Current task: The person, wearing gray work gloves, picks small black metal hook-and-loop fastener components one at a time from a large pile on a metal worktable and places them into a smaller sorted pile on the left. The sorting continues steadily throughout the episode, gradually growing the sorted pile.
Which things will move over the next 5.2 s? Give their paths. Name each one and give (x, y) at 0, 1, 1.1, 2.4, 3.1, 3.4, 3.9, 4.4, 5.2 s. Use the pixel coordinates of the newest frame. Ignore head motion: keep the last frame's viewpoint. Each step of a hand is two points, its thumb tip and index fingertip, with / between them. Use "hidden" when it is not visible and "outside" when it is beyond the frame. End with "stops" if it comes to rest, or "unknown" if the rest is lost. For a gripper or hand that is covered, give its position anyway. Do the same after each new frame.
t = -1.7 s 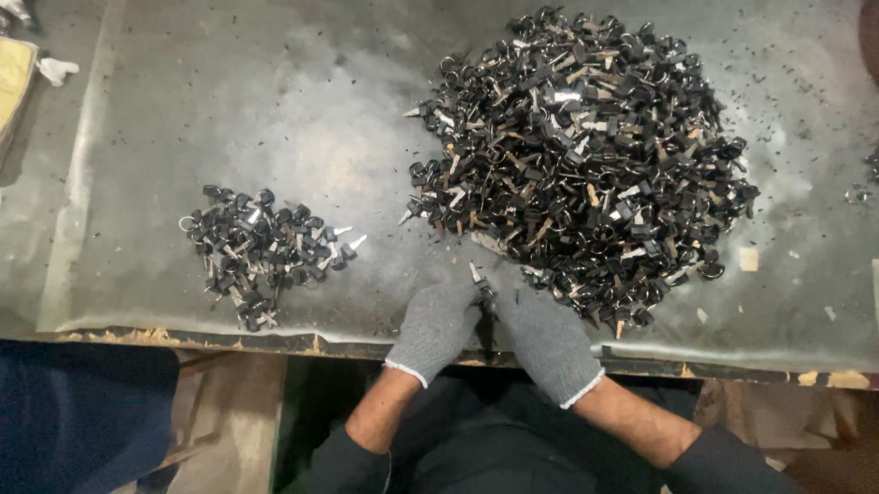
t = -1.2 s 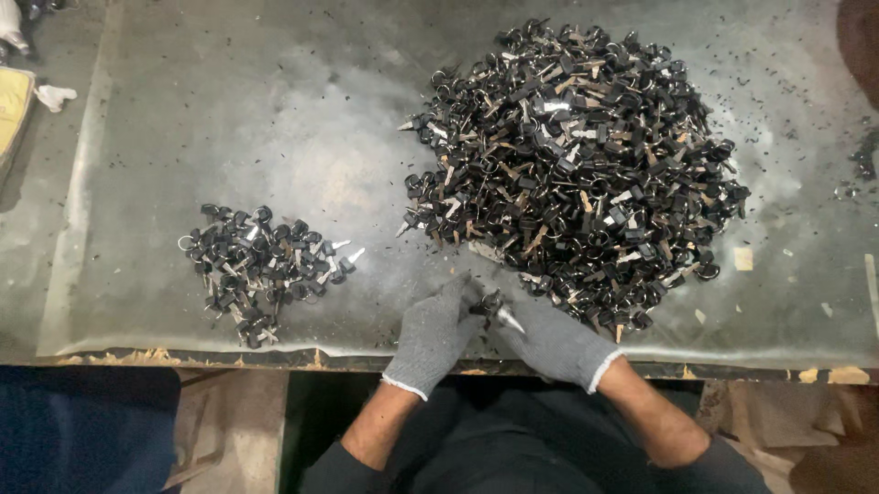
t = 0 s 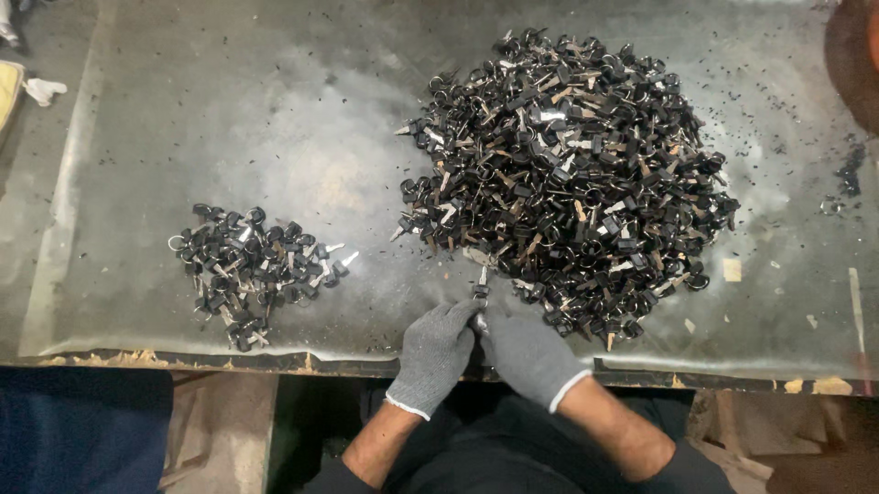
small metal cutting tool: (482, 324) (491, 322) (492, 318) (497, 323) (484, 352) (507, 327) (500, 326) (489, 312) (489, 311)
black-headed keys on a ring: (481, 292) (488, 302) (488, 304) (496, 306) (489, 306) (481, 294) (486, 292) stops
left hand: (464, 329)/(474, 301) (476, 332)/(470, 334) (476, 331)/(469, 335) (476, 332)/(471, 336) (481, 306)/(513, 283) (490, 313)/(488, 268) (473, 318)/(468, 299) (470, 319)/(470, 310) (473, 324)/(475, 314)
right hand: (491, 333)/(501, 277) (507, 330)/(519, 310) (498, 331)/(510, 324) (523, 328)/(527, 310) (489, 368)/(499, 348) (503, 344)/(514, 296) (496, 344)/(506, 318) (499, 325)/(509, 297) (500, 312)/(503, 301)

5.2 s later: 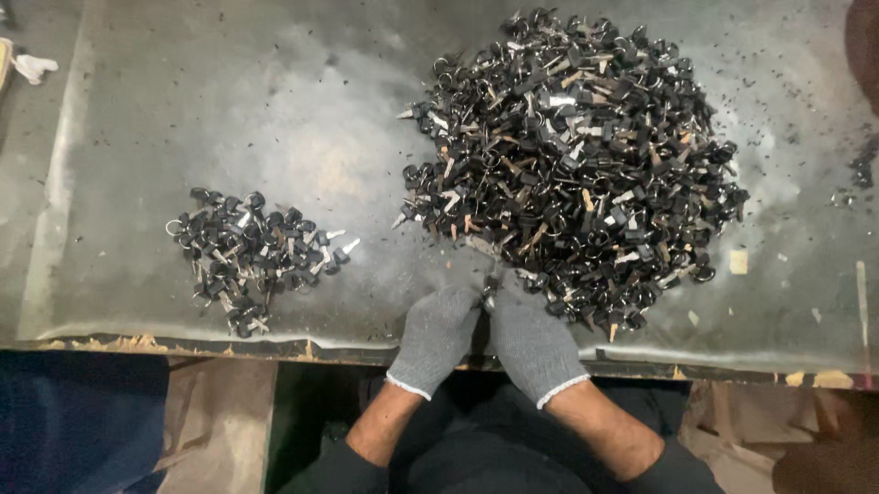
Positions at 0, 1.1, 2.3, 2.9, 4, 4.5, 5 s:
small metal cutting tool: (490, 302) (491, 317) (505, 317) (500, 312) (494, 300) (492, 295) (489, 303)
black-headed keys on a ring: (489, 290) (497, 295) (342, 262) stops
black-headed keys on a ring: hidden hidden (462, 280) (483, 283) (488, 280) (485, 275) (483, 272)
left hand: (474, 314)/(476, 304) (474, 324)/(469, 321) (472, 311)/(483, 289) (482, 302)/(483, 274) (473, 306)/(474, 298) (473, 309)/(475, 286) (468, 310)/(477, 285)
right hand: (502, 303)/(504, 292) (515, 327)/(515, 321) (502, 335)/(513, 320) (505, 336)/(509, 272) (507, 312)/(513, 267) (501, 314)/(506, 279) (485, 320)/(498, 293)

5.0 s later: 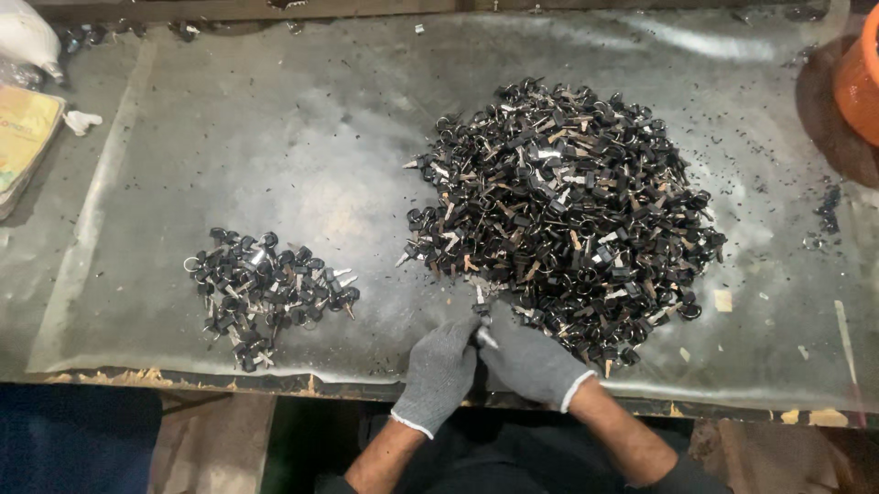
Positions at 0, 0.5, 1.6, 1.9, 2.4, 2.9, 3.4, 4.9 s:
black-headed keys on a ring: (481, 309) (490, 334) (472, 317) (479, 319) (481, 321) (484, 332) (479, 315) (486, 316)
left hand: (466, 346)/(475, 321) (472, 357)/(471, 343) (470, 339)/(470, 316) (467, 347)/(482, 324) (470, 347)/(477, 329) (474, 327)/(490, 308) (473, 340)/(471, 330) (468, 346)/(467, 314)
right hand: (483, 356)/(496, 330) (505, 370)/(507, 356) (498, 357)/(505, 314) (492, 338)/(499, 319) (494, 356)/(497, 317) (488, 370)/(496, 348) (493, 349)/(504, 324) (484, 355)/(497, 329)

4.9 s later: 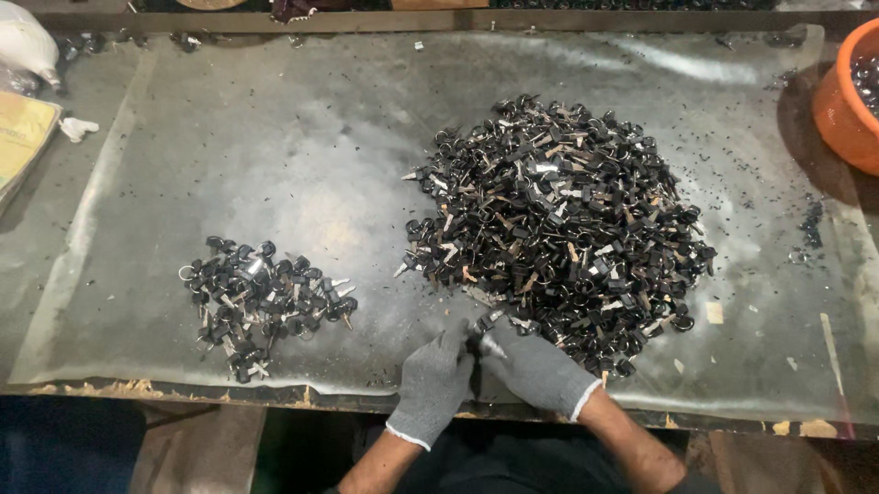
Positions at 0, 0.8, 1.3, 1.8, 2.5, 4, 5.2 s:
small metal cutting tool: (492, 346) (495, 353) (498, 355) (502, 351) (512, 356) (492, 352) (492, 352)
black-headed keys on a ring: (482, 327) (492, 339) (419, 327) (323, 332) stops
black-headed keys on a ring: (409, 261) (409, 261) (409, 261) (425, 270) (494, 347) (491, 338) (484, 330)
left hand: (464, 357)/(464, 324) (473, 362)/(475, 352) (436, 335)/(425, 335) (444, 298)/(442, 281) (501, 360)/(497, 353) (476, 357)/(479, 345) (465, 360)/(473, 329)
right hand: (481, 365)/(493, 340) (510, 366)/(516, 317) (497, 368)/(511, 360) (497, 370)/(513, 350) (504, 370)/(504, 334) (504, 365)/(515, 356) (510, 373)/(513, 327)

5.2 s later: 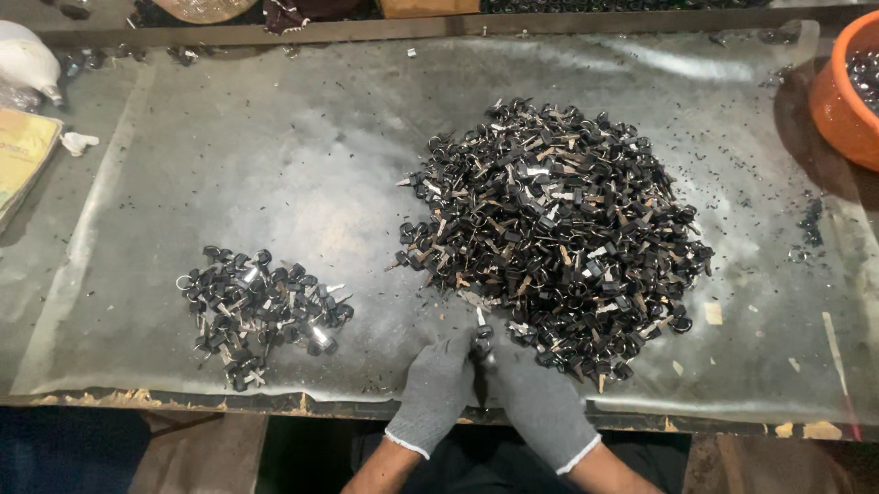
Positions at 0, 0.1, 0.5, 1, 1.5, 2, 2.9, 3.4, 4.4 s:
small metal cutting tool: (490, 357) (483, 362) (485, 357) (483, 366) (493, 358) (488, 388) (494, 362) (491, 349) (489, 352)
black-headed keys on a ring: (482, 335) (482, 334) (481, 332) (475, 341) (492, 343) (496, 358) (477, 349) (481, 336) (480, 332)
left hand: (464, 365)/(471, 334) (464, 368)/(473, 339) (463, 368)/(464, 356) (469, 372)/(469, 365) (474, 370)/(466, 365) (485, 360)/(496, 341) (473, 358)/(456, 329) (470, 362)/(469, 344) (473, 349)/(472, 330)
right hand: (509, 377)/(511, 331) (497, 381)/(499, 346) (494, 373)/(505, 318) (493, 383)/(500, 326) (510, 368)/(516, 349) (496, 410)/(505, 387) (490, 379)/(501, 359) (486, 367)/(496, 350) (506, 369)/(501, 354)

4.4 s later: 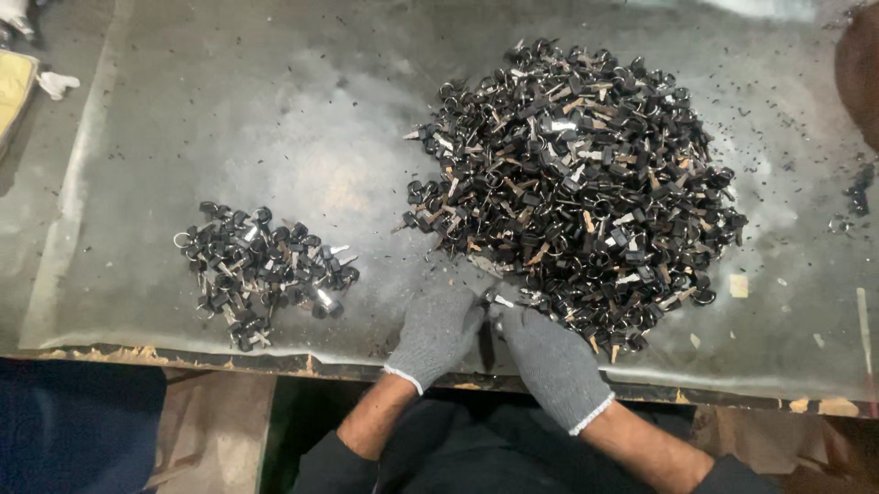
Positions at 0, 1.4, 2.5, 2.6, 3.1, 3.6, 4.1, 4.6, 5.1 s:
small metal cutting tool: (499, 318) (499, 339) (499, 328) (499, 323) (507, 324) (492, 333) (506, 334) stops
black-headed keys on a ring: (490, 298) (496, 315) (485, 303) (487, 306) (496, 314) (490, 301) (491, 318) (493, 318) (501, 310)
left hand: (482, 315)/(481, 296) (476, 323)/(478, 312) (475, 334)/(479, 318) (474, 335)/(478, 323) (476, 334)/(480, 323) (474, 335)/(483, 308) (474, 340)/(473, 328) (478, 343)/(471, 345) (479, 345)/(475, 342)
right hand: (515, 336)/(511, 321) (506, 354)/(512, 341) (514, 342)/(516, 329) (514, 336)/(520, 324) (499, 341)/(509, 328) (509, 339)/(510, 288) (515, 350)/(519, 325) (502, 345)/(517, 333) (501, 340)/(516, 325)

